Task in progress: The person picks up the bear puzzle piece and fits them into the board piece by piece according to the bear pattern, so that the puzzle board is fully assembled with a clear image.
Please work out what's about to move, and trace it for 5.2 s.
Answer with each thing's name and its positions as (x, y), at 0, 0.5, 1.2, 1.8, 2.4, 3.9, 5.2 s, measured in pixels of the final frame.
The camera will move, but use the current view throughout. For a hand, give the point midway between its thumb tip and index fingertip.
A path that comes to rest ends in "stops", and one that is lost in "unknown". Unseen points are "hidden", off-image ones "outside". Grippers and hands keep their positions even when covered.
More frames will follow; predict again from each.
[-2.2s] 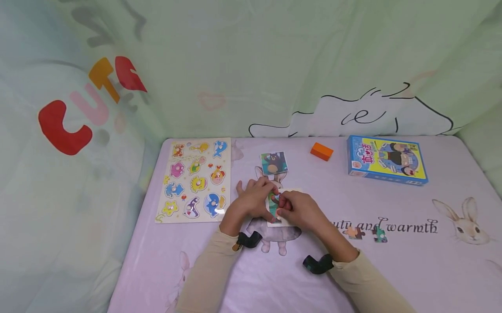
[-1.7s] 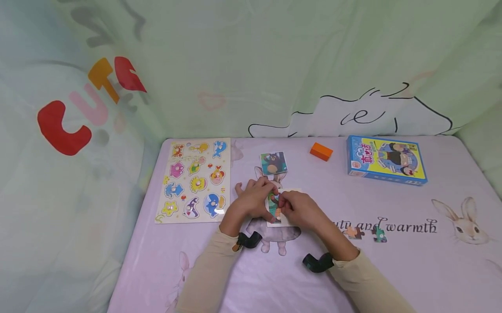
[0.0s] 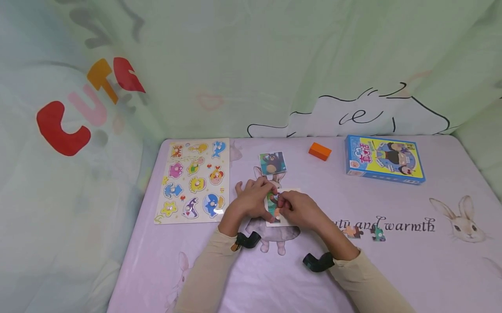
brown and peach bear-belly jigsaw piece: (353, 231) (353, 231) (353, 231) (353, 231) (353, 231) (351, 218) (289, 214)
right hand: (293, 209) (292, 210) (293, 208) (309, 198) (327, 199) (362, 220) (305, 213)

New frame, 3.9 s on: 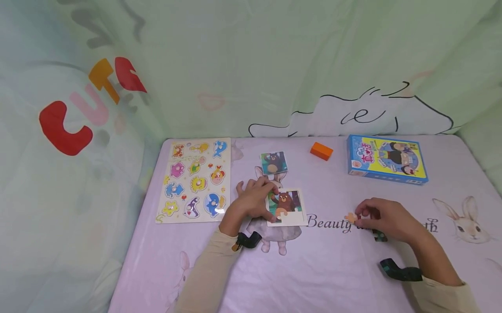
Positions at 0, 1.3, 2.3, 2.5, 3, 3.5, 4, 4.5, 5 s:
brown and peach bear-belly jigsaw piece: (353, 218) (290, 214) (285, 215) stops
right hand: (364, 220) (306, 213) (303, 212) (303, 213) (302, 214) (302, 213) (307, 211) (342, 214) (380, 220)

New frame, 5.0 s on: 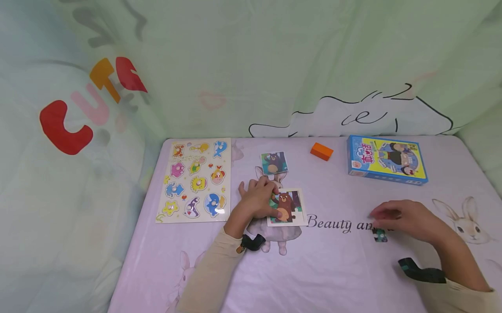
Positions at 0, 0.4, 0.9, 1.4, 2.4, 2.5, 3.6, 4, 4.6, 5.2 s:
teal corner jigsaw piece: (380, 235) (380, 233) (375, 223) (375, 222) (376, 222) (374, 223) (310, 219) (299, 215) stops
right hand: (380, 220) (389, 227) (387, 221) (385, 222) (383, 219) (380, 218) (322, 213) (312, 210) stops

